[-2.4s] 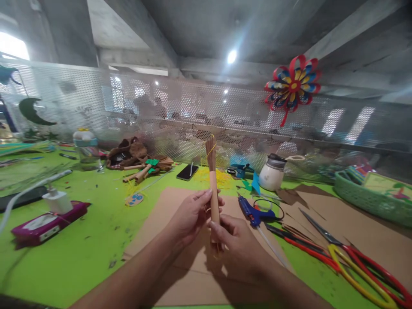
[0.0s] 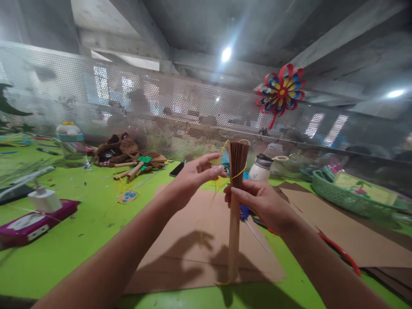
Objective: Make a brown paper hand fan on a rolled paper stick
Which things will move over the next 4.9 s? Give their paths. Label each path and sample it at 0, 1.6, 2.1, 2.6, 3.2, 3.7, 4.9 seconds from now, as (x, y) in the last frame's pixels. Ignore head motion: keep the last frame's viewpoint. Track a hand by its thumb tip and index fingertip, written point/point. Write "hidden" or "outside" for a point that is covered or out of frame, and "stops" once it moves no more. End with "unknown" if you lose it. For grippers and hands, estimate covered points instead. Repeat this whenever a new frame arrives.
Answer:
folded brown paper fan with rolled stick and yellow string: (236, 206) (224, 204) (238, 191) (235, 201) (228, 180) (203, 168) (189, 177)
left hand: (222, 171)/(223, 158) (207, 127)/(214, 144) unknown
right hand: (231, 191)/(225, 198) (217, 195)/(223, 201) (241, 166)/(244, 176) (231, 181)/(231, 187) (225, 170)/(227, 177) (222, 187)/(220, 191) (198, 234)/(206, 245)

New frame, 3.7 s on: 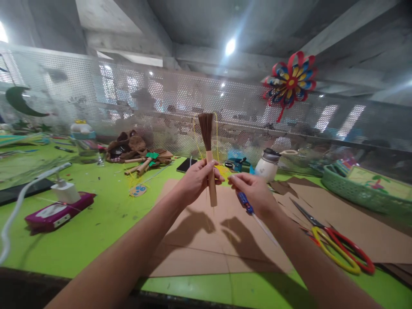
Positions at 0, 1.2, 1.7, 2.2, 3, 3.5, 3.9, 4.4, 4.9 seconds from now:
folded brown paper fan with rolled stick and yellow string: (210, 160) (196, 169) (183, 163) (189, 156) (213, 152) (209, 149) (219, 148) (205, 164) (205, 185)
left hand: (217, 163)/(218, 167) (200, 164)/(201, 166) (188, 159)/(189, 162) (193, 157)/(195, 158) (219, 160)/(219, 164) (218, 151)/(215, 153) (228, 152)/(226, 156) (214, 159)/(211, 165) (214, 180)/(214, 181)
right hand: (229, 179)/(227, 184) (206, 224)/(213, 235) (212, 247)/(221, 254) unknown

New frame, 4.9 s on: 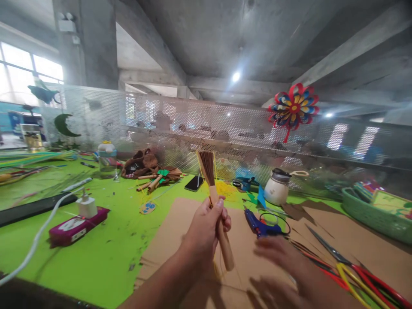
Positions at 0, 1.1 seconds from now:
folded brown paper fan with rolled stick and yellow string: (215, 204) (246, 226)
left hand: (224, 200)/(224, 201) (219, 236)/(232, 222)
right hand: (260, 276)/(250, 260) (286, 259)/(295, 268)

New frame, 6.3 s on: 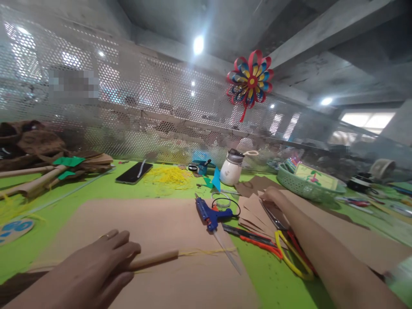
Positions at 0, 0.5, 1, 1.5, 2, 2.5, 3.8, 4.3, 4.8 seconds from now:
folded brown paper fan with rolled stick and yellow string: hidden hidden (128, 271) (136, 248) (168, 240) (129, 255) (119, 294) (118, 304) outside
tan paper strip: (256, 209) (250, 230) (236, 284) outside outside outside stops

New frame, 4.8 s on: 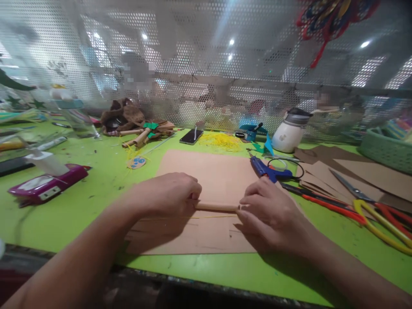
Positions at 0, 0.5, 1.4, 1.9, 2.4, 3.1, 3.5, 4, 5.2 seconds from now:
folded brown paper fan with rolled stick and yellow string: (198, 206) (199, 208) (198, 207) (195, 209) (192, 212) (163, 217) (163, 218) (162, 217) (162, 210)
tan paper strip: (214, 223) (214, 223) (216, 207) (213, 206) (211, 210) (220, 218) (219, 219) (219, 220) (217, 213)
right hand: (244, 215)/(243, 216) (233, 247)/(229, 254) (231, 206)/(228, 216) (225, 198)/(226, 207) (225, 201)/(226, 209) (233, 225)/(229, 227) (227, 224)/(225, 229) (230, 227)/(225, 226) (226, 216)/(224, 220)

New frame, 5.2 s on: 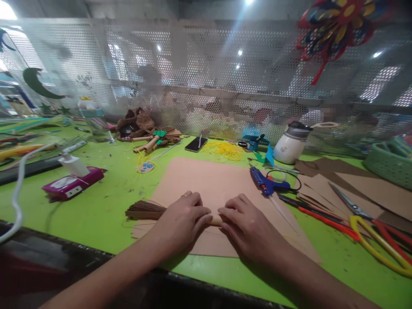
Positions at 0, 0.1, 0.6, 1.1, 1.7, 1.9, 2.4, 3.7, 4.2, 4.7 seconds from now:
folded brown paper fan with rolled stick and yellow string: (167, 213) (167, 213) (169, 208) (167, 202) (166, 198) (167, 196) (176, 191) (199, 164) (211, 148) (212, 145)
tan paper strip: (216, 219) (215, 219) (212, 215) (211, 209) (213, 205) (213, 204) (216, 200) (227, 187) (236, 175) (231, 171)
left hand: (212, 216)/(208, 225) (212, 215)/(207, 224) (202, 216)/(202, 221) (205, 208)/(204, 214) (208, 202)/(206, 210) (208, 202)/(206, 211) (209, 199)/(205, 205) (227, 187)/(232, 189) (238, 175)/(241, 171) (234, 170)/(238, 168)
right hand: (223, 222)/(222, 226) (224, 223)/(221, 226) (223, 216)/(220, 221) (226, 214)/(220, 219) (225, 209)/(220, 207) (228, 209)/(221, 205) (225, 205)/(222, 207) (237, 200)/(230, 192) (239, 192)/(235, 182) (241, 192)/(234, 181)

